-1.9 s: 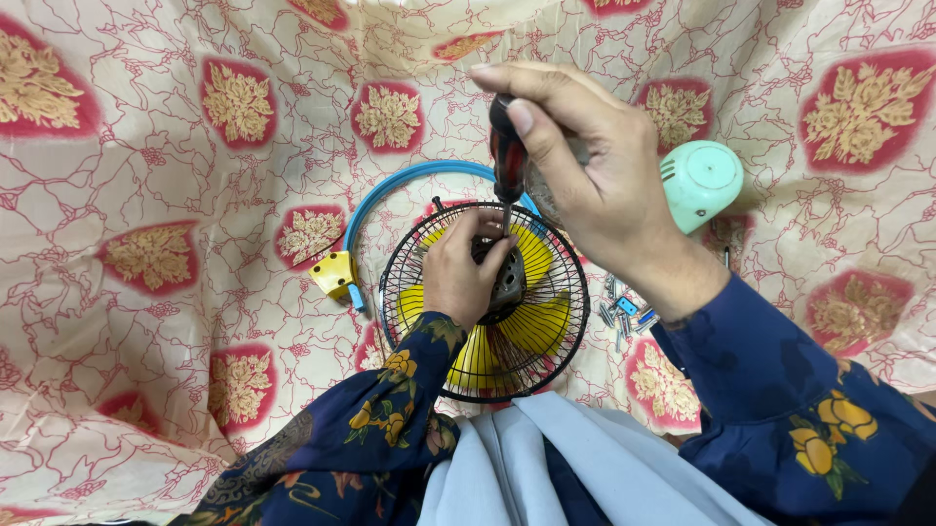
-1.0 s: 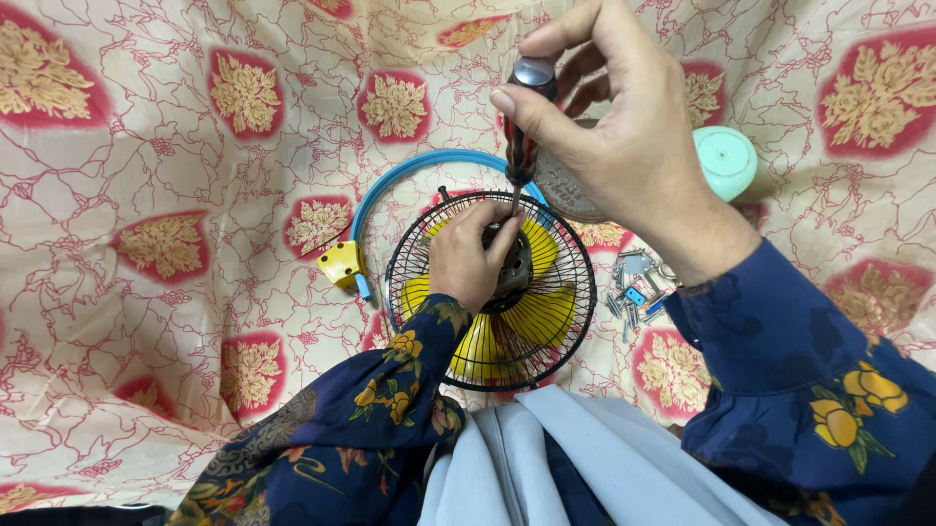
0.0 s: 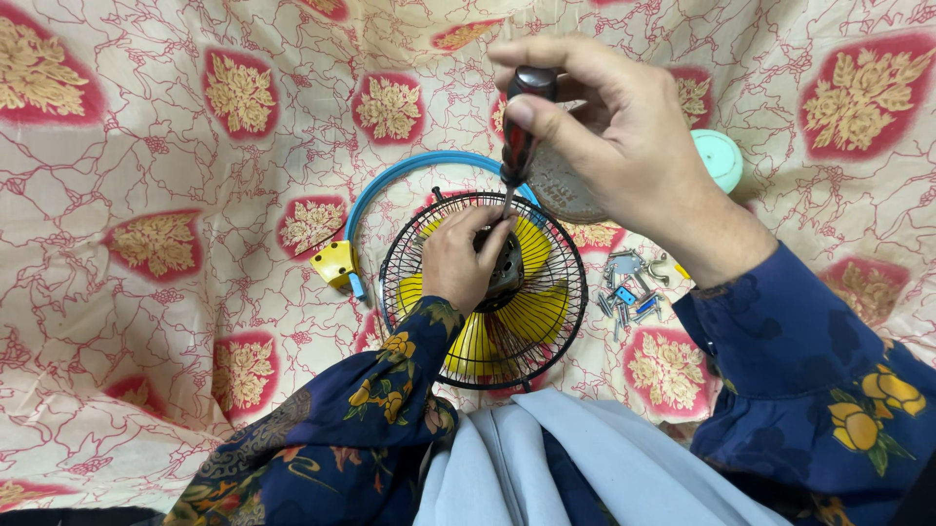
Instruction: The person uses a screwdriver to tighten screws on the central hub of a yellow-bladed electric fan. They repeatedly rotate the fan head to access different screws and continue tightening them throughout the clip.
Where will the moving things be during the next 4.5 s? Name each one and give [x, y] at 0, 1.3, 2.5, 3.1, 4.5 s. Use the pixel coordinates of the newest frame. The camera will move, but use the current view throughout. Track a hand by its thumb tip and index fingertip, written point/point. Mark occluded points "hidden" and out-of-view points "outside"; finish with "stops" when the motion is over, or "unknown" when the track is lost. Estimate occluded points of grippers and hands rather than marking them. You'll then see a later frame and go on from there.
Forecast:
red and black screwdriver: [519, 149] [510, 144] [504, 146] [497, 134] [538, 134]
right hand: [525, 116]/[512, 63] [496, 110]/[494, 79] [502, 117]/[497, 71] [507, 99]/[483, 45] [504, 68]/[537, 58]

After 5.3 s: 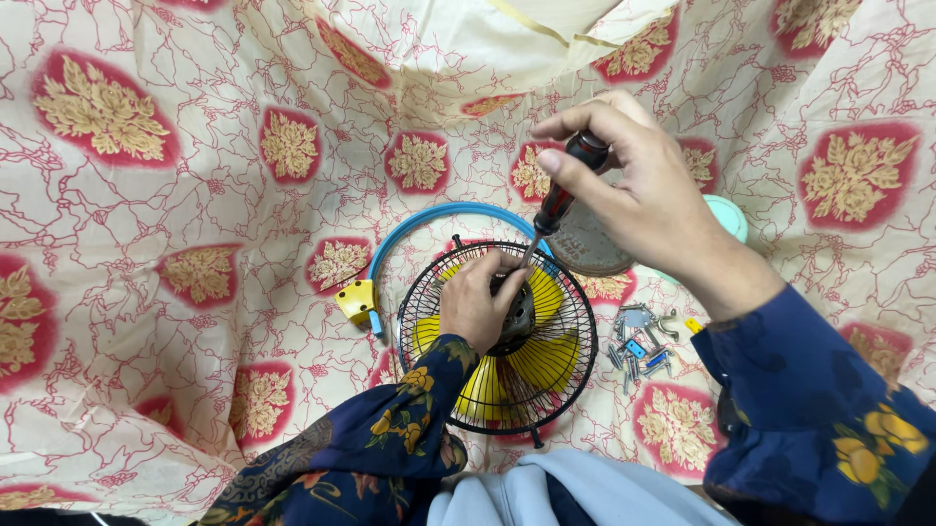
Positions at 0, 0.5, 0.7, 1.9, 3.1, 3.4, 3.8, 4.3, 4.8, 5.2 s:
red and black screwdriver: [557, 199] [529, 200] [540, 199] [539, 203] [550, 196] [548, 201] [543, 204] [541, 204] [550, 207] [546, 194]
right hand: [546, 161]/[546, 135] [504, 165]/[539, 128] [547, 164]/[530, 130] [550, 179]/[544, 133] [573, 169]/[551, 126] [531, 153]/[580, 139] [540, 173]/[546, 148] [557, 176]/[533, 144] [554, 187]/[543, 139] [534, 143]/[540, 125]

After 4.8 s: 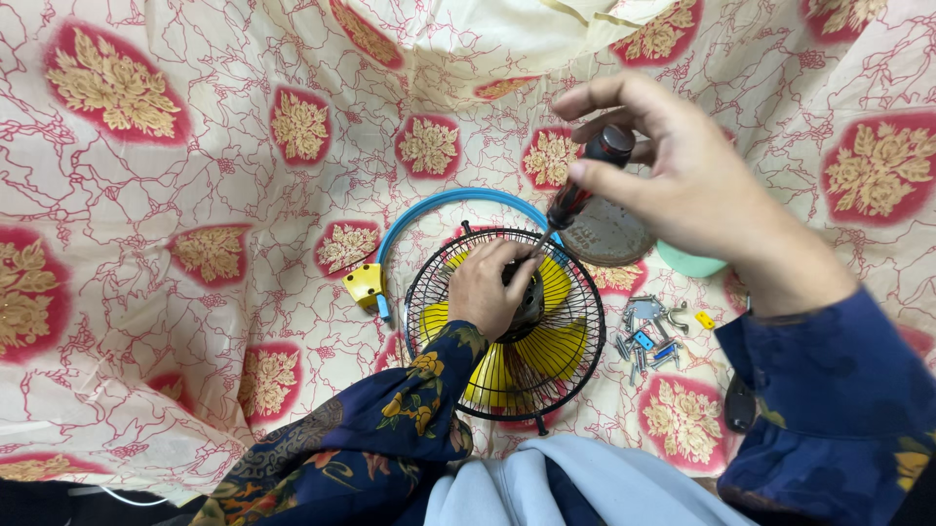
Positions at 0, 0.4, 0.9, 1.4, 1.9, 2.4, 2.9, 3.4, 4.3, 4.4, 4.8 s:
red and black screwdriver: [572, 196] [567, 182] [570, 188] [577, 191] [564, 188] [577, 179] [574, 179] [583, 178] [631, 167] [609, 182] [593, 213]
yellow-bladed fan head with wire cage: [506, 321] [508, 321] [506, 323] [507, 322] [505, 322] [507, 321] [506, 323] [507, 323] [509, 310] [508, 305] [510, 295]
left hand: [535, 260]/[528, 256] [534, 260]/[531, 254] [535, 260]/[529, 253] [537, 262]/[529, 255] [536, 261]/[532, 254] [537, 261]/[531, 254] [539, 261]/[533, 254] [538, 261]/[530, 254] [552, 292]/[492, 229] [552, 298]/[490, 234] [532, 297]/[473, 241]
right hand: [578, 175]/[568, 125] [558, 128]/[563, 110] [552, 122]/[596, 109] [567, 132]/[610, 118] [569, 164]/[570, 118] [599, 141]/[578, 98] [573, 153]/[570, 108] [585, 127]/[613, 102] [693, 159]/[678, 173] [659, 195]/[649, 195] [647, 177]/[648, 172]

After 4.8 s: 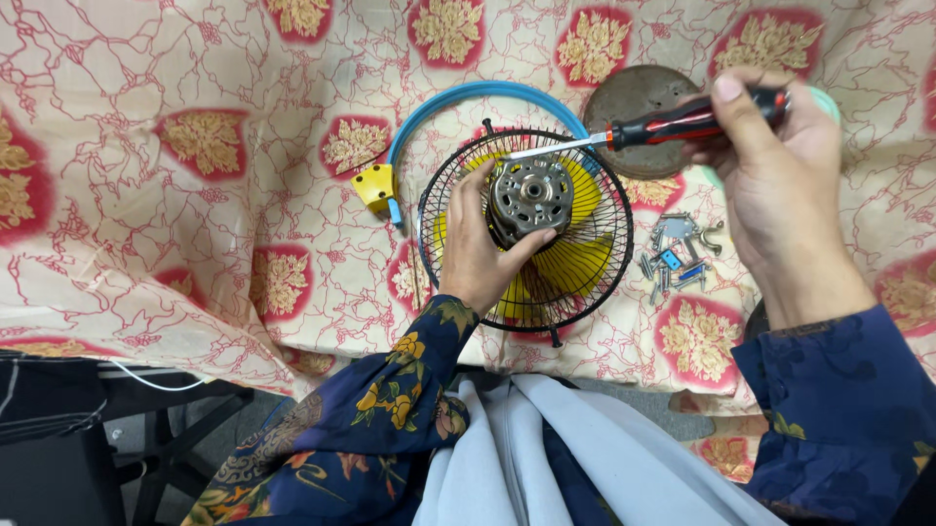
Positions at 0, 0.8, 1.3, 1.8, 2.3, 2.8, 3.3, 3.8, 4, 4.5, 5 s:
red and black screwdriver: [643, 131] [698, 134] [698, 240] [687, 238] [694, 227] [699, 216] [696, 228] [706, 223] [727, 218] [739, 221] [675, 212]
left hand: [551, 232]/[486, 159] [556, 248]/[492, 161] [556, 244]/[495, 170] [561, 238]/[486, 184] [542, 270]/[521, 164] [560, 257]/[513, 173] [583, 228]/[507, 167] [551, 251]/[521, 140] [545, 252]/[543, 158] [570, 248]/[522, 164] [570, 247]/[521, 162]
right hand: [730, 85]/[731, 77] [736, 178]/[746, 141] [688, 269]/[673, 259] [663, 260]/[665, 265] [670, 251]/[671, 258] [675, 240]/[672, 244] [673, 248]/[670, 259] [680, 245]/[676, 252] [691, 249]/[700, 250] [704, 262]/[712, 251] [653, 261]/[673, 249]

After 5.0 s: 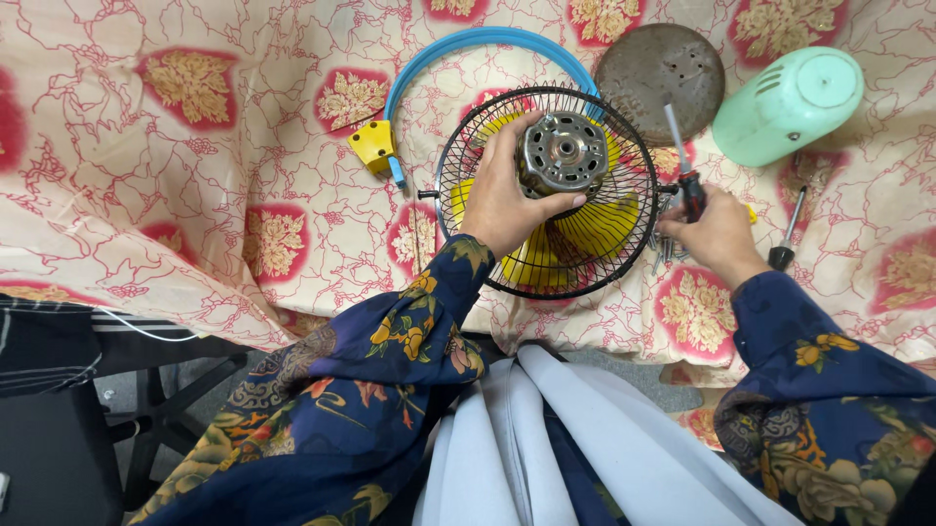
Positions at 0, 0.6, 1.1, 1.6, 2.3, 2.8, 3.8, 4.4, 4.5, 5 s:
red and black screwdriver: [687, 175] [669, 174] [773, 131] [736, 94] [690, 113] [667, 136] [657, 163] [656, 147] [651, 150] [617, 139]
yellow-bladed fan head with wire cage: [547, 190] [534, 193] [538, 194] [541, 201] [543, 208] [534, 217] [533, 226] [539, 228] [538, 226] [537, 216]
long metal screw: hidden hidden hidden [611, 138] [603, 163] [587, 191] [585, 188] [588, 185] [587, 186] hidden
left hand: [583, 203]/[535, 113] [573, 203]/[523, 112] [570, 199]/[523, 111] [574, 204]/[527, 115] [579, 217]/[542, 122] [581, 211]/[582, 173] [582, 204]/[582, 188] [573, 220]/[587, 160] [575, 217]/[586, 160] [583, 192]/[571, 177]
right hand: [662, 226]/[684, 214] [651, 223]/[666, 216] [701, 180]/[730, 175] [644, 154]/[682, 138] [614, 163]/[642, 163] [602, 188]/[633, 183] [595, 196]/[619, 191] [597, 191]/[624, 192] [596, 188]/[616, 183] [585, 180]/[612, 176]

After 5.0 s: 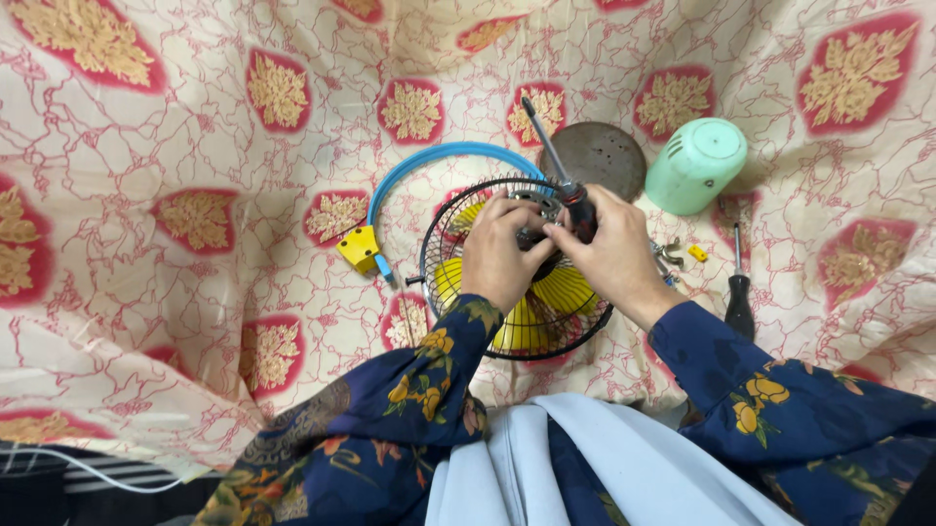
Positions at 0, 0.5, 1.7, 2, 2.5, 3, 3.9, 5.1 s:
red and black screwdriver: [567, 190] [576, 177] [622, 113] [644, 125] [622, 135] [619, 141] [622, 136] [619, 133]
left hand: [552, 240]/[539, 229] [544, 240]/[535, 236] [560, 233]/[555, 212] [561, 231]/[557, 220] stops
right hand: [550, 227]/[571, 219] [541, 233]/[569, 222] [641, 73]/[680, 55] [662, 61]/[696, 35] [635, 88]/[666, 76] [623, 104]/[672, 56] [628, 96]/[674, 52] [618, 88]/[660, 54]

